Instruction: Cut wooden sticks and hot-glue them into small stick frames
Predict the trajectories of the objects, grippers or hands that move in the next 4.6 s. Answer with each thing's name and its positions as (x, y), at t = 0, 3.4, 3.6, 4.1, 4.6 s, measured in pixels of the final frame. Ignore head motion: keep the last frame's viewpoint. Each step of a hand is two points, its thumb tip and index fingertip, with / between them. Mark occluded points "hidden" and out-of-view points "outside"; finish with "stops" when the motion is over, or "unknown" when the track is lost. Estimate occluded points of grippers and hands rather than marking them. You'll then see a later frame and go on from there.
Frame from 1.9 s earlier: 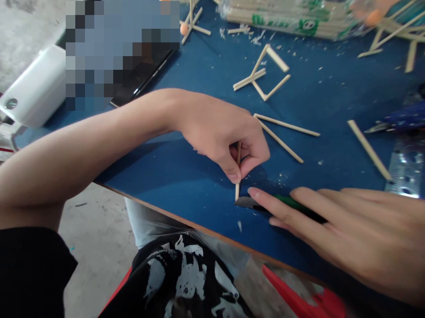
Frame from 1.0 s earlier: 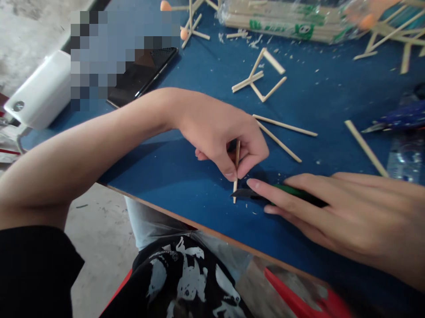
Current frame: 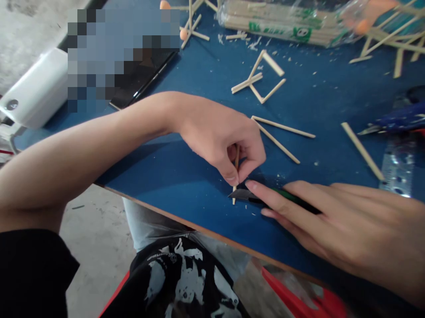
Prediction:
green and black utility knife: (276, 197) (281, 200) (288, 194) (279, 198) (274, 196)
left hand: (236, 181)/(235, 185) (236, 182)/(232, 184) (241, 182)/(230, 179) (235, 175)/(233, 180) (232, 174)/(228, 180)
right hand: (274, 213)/(247, 187) (281, 212)/(257, 185) (281, 206)/(259, 180) (275, 208)/(246, 185) (276, 207)/(249, 184)

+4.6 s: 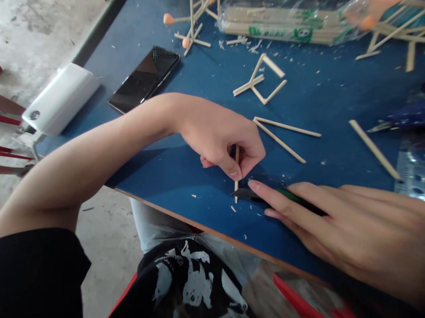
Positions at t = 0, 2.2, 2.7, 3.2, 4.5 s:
green and black utility knife: (279, 196) hidden (284, 199) (284, 203) (296, 199)
left hand: (236, 175)/(232, 180) (236, 175)/(235, 180) (236, 176)/(234, 182) (237, 177)/(235, 182) (244, 178)/(234, 176)

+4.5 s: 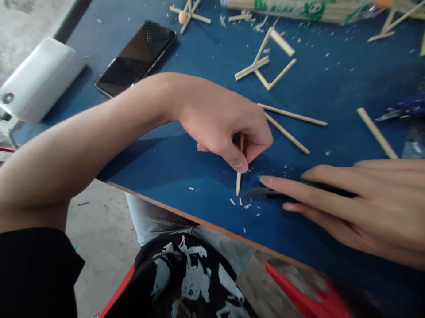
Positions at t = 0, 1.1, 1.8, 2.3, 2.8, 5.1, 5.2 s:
green and black utility knife: (297, 191) hidden (289, 189) (309, 186) (291, 188) (293, 194) (296, 192)

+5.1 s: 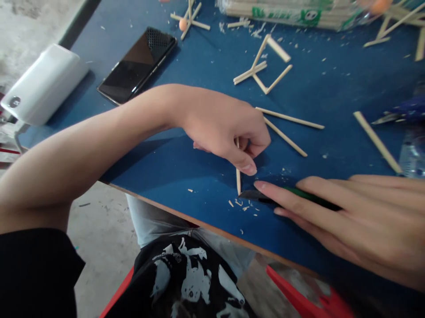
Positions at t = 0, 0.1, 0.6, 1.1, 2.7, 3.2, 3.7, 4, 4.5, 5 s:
green and black utility knife: (290, 196) (294, 193) (289, 187) hidden (290, 196) (322, 186) (301, 185) (289, 185) (283, 186) (301, 194)
left hand: (250, 170)/(232, 163) (250, 170)/(231, 163) (250, 169)/(229, 164) (253, 170)/(228, 164) (256, 172)/(222, 165) (248, 168)/(242, 167) (242, 172)/(238, 170) (241, 172)/(232, 170) stops
right hand: (291, 207)/(257, 188) (293, 206)/(256, 185) (288, 199)/(253, 179) unknown

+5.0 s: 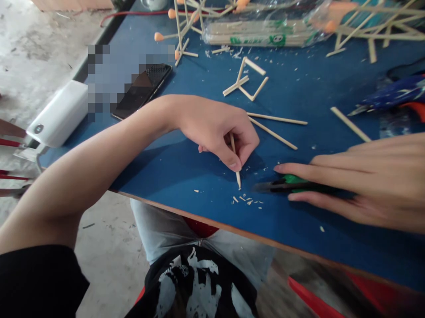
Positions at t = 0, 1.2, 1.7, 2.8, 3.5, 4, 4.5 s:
green and black utility knife: (299, 185) (284, 178) (290, 184) (289, 180) (283, 182) stops
right hand: (294, 186)/(275, 165) (280, 179)/(268, 156) (286, 186)/(266, 168) (282, 184)/(263, 162) (278, 183)/(261, 166) stops

